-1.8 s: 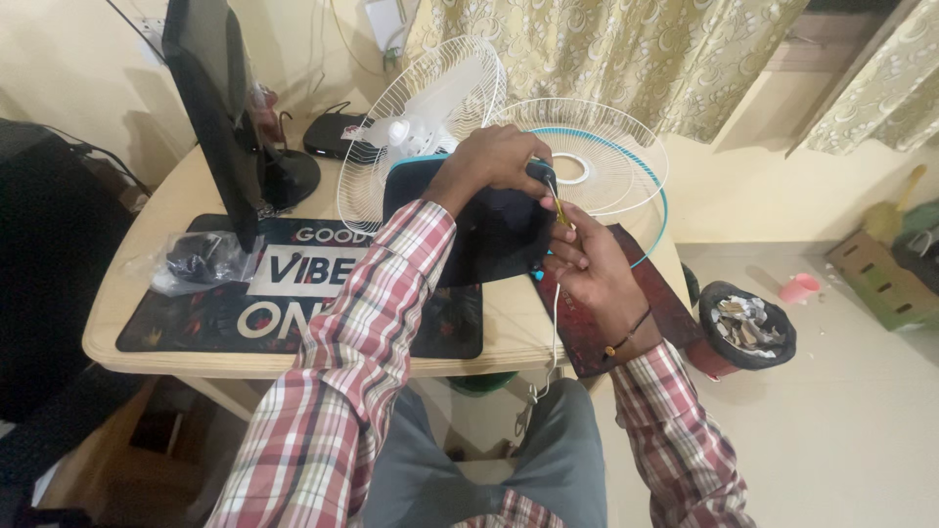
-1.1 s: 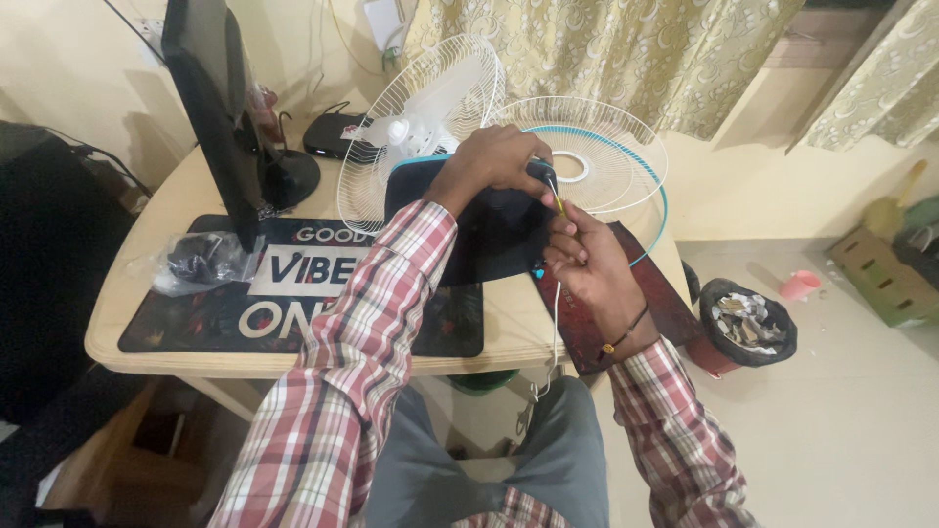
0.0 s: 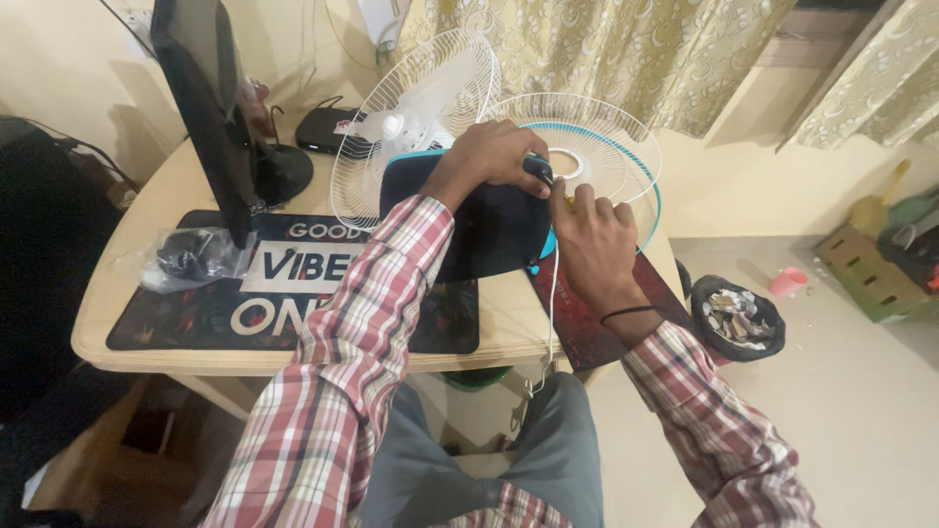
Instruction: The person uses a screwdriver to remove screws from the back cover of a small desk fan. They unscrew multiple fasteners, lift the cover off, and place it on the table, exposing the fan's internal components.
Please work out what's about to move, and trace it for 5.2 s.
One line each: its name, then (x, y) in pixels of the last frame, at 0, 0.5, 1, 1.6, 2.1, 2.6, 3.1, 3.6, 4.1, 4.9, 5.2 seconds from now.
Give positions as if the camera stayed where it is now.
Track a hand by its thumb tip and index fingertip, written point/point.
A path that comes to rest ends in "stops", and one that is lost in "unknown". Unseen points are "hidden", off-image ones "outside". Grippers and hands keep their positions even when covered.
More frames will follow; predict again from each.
yellow-handled screwdriver: (568, 201) (563, 207) (560, 212) (562, 209) (565, 196) (564, 200) (560, 216) (561, 211) (562, 194) (573, 229) (572, 180)
left hand: (540, 200)/(538, 168) (540, 198)/(536, 168) (537, 201)/(535, 170) (544, 205)/(535, 169) (539, 201)/(538, 169) (537, 200)/(534, 169) (524, 209)/(529, 165) stops
right hand: (573, 217)/(563, 179) (564, 206)/(553, 202) (562, 196)/(544, 200) (559, 200)/(544, 199) (563, 205)/(562, 190) (569, 228)/(562, 188) (559, 202)/(542, 197) (557, 195)/(540, 196) (561, 203)/(560, 172) (568, 205)/(552, 201) (541, 173)/(557, 173)

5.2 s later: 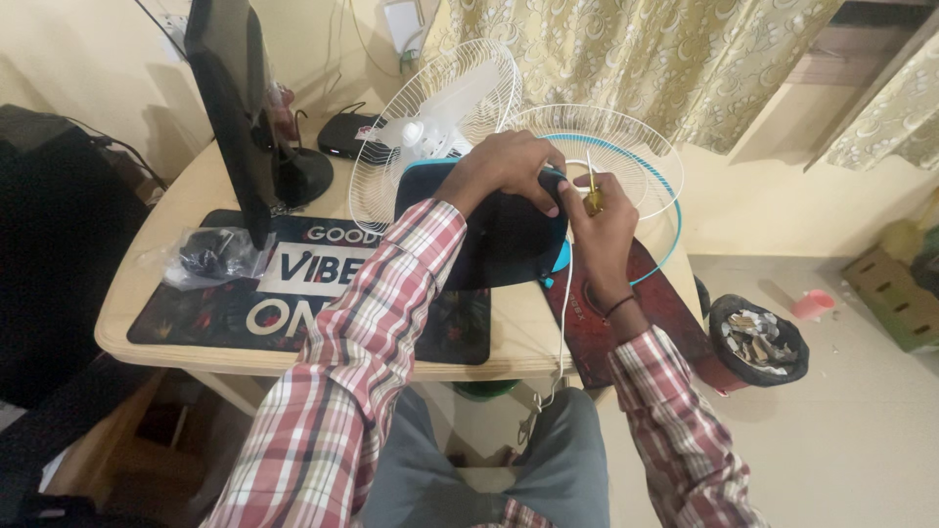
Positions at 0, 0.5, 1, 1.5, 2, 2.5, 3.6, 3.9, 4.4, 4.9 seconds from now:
yellow-handled screwdriver: (594, 192) (571, 195) (613, 205) (588, 227) (581, 222) (581, 221) (582, 210) (586, 216) (581, 223) (578, 224)
right hand: (564, 184)/(579, 185) (558, 192)/(563, 181) (595, 200)/(595, 184) (588, 239)/(591, 219) (587, 231)/(576, 211) (587, 229)/(574, 211) (585, 231)/(576, 196) (589, 237)/(574, 197) (585, 231)/(573, 207) (584, 228)/(568, 206)

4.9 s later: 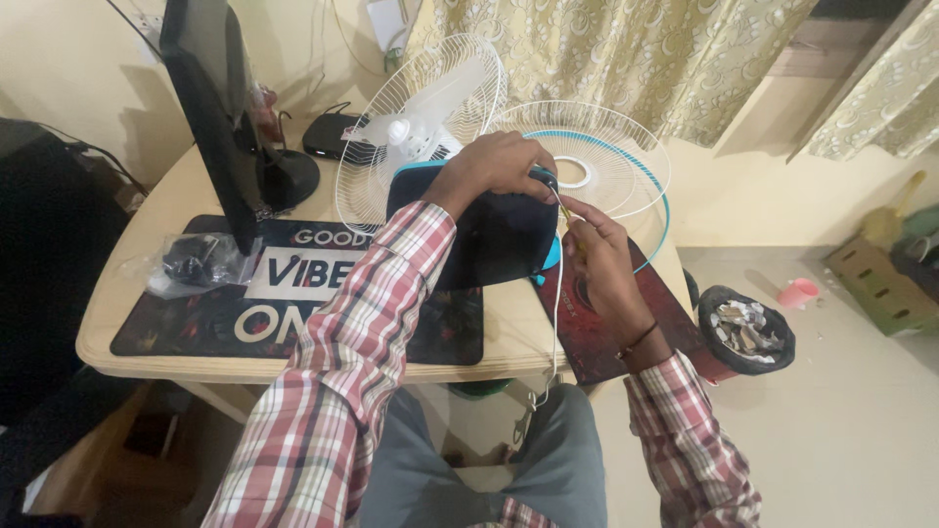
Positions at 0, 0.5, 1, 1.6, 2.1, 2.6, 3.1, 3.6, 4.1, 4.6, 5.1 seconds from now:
right hand: (575, 224)/(559, 202) (572, 224)/(559, 201) (570, 206)/(561, 184) (577, 233)/(562, 194) (571, 226)/(556, 202) (572, 218)/(557, 202) (575, 220)/(559, 201) (572, 215)/(564, 195) (581, 232)/(570, 193) (566, 223)/(554, 198) (569, 221)/(560, 200)

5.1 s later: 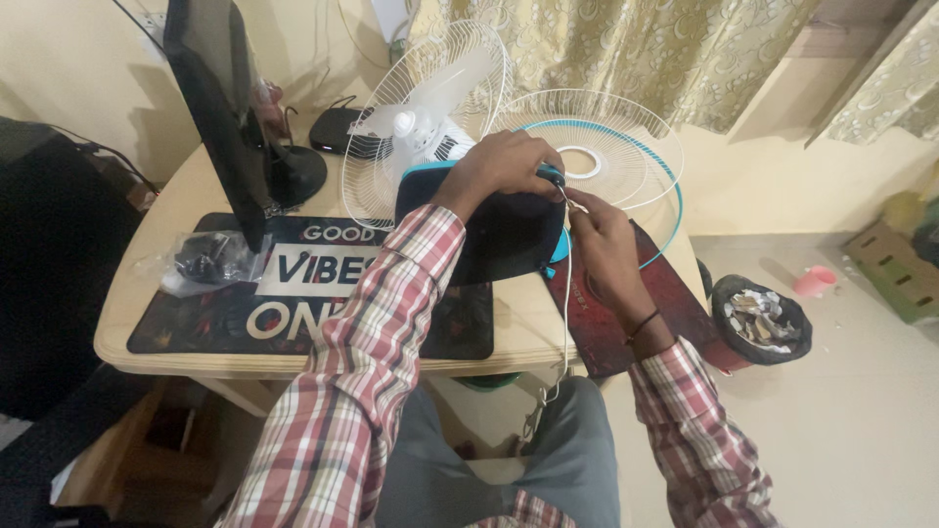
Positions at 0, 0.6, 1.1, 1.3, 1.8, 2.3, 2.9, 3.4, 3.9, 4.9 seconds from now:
right hand: (576, 214)/(566, 193) (582, 223)/(572, 187) (573, 219)/(557, 208) (570, 217)/(556, 206) (573, 218)/(560, 205) (570, 216)/(557, 211) (571, 216)/(575, 217) (576, 225)/(575, 203) (569, 218)/(571, 204) (571, 222)/(558, 209)

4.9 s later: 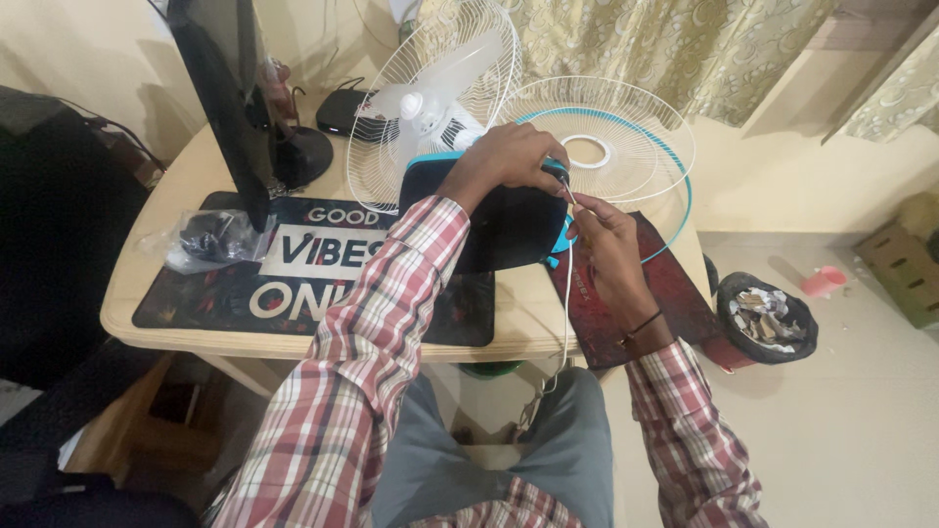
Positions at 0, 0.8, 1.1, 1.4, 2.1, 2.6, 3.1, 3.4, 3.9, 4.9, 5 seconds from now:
right hand: (579, 211)/(567, 197) (574, 207)/(570, 204) (575, 220)/(579, 209) (566, 237)/(574, 194) (572, 232)/(569, 197) (570, 231)/(568, 198) (572, 228)/(573, 199) (574, 238)/(566, 199) (567, 239)/(570, 195) (569, 230)/(569, 206) (572, 232)/(571, 204)

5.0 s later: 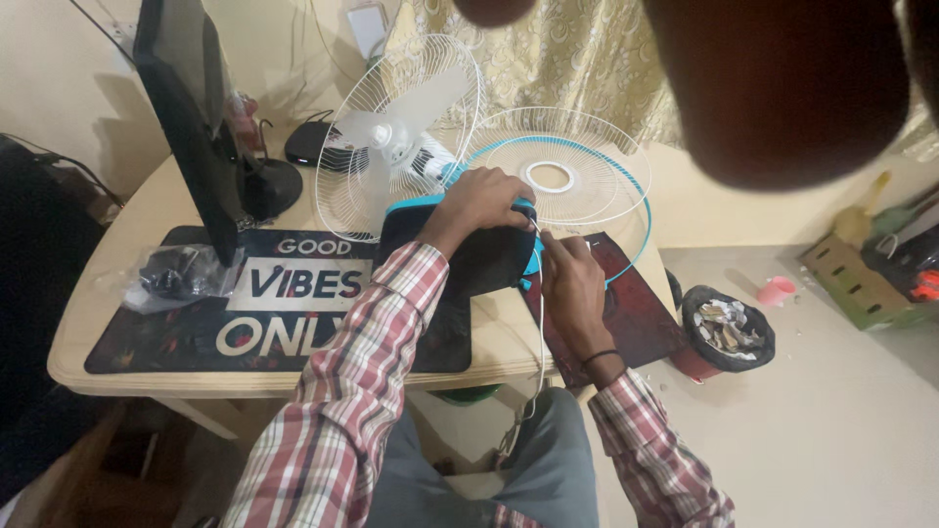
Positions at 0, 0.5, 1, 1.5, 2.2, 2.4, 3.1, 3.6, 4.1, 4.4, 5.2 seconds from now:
yellow-handled screwdriver: (541, 235) (557, 244) (546, 246) (540, 243) (535, 240) (536, 235) (537, 227) (536, 231) (536, 225) (536, 216) (539, 229)
left hand: (525, 228)/(528, 201) (527, 226)/(527, 200) (532, 233)/(543, 202) (524, 227)/(532, 199) (519, 225)/(528, 200) (519, 226)/(528, 200) (520, 221)/(525, 194) (518, 215)/(527, 190) (519, 212)/(527, 188) (518, 212)/(527, 187) (520, 214)/(518, 185)
right hand: (545, 257)/(543, 231) (554, 269)/(544, 230) (556, 261)/(548, 242) (545, 251)/(535, 233) (544, 240)/(529, 229) (542, 238)/(531, 232) (540, 252)/(540, 224) (539, 241)/(528, 222) (537, 228)/(536, 211) (538, 242)/(533, 210) (539, 243)/(536, 211)

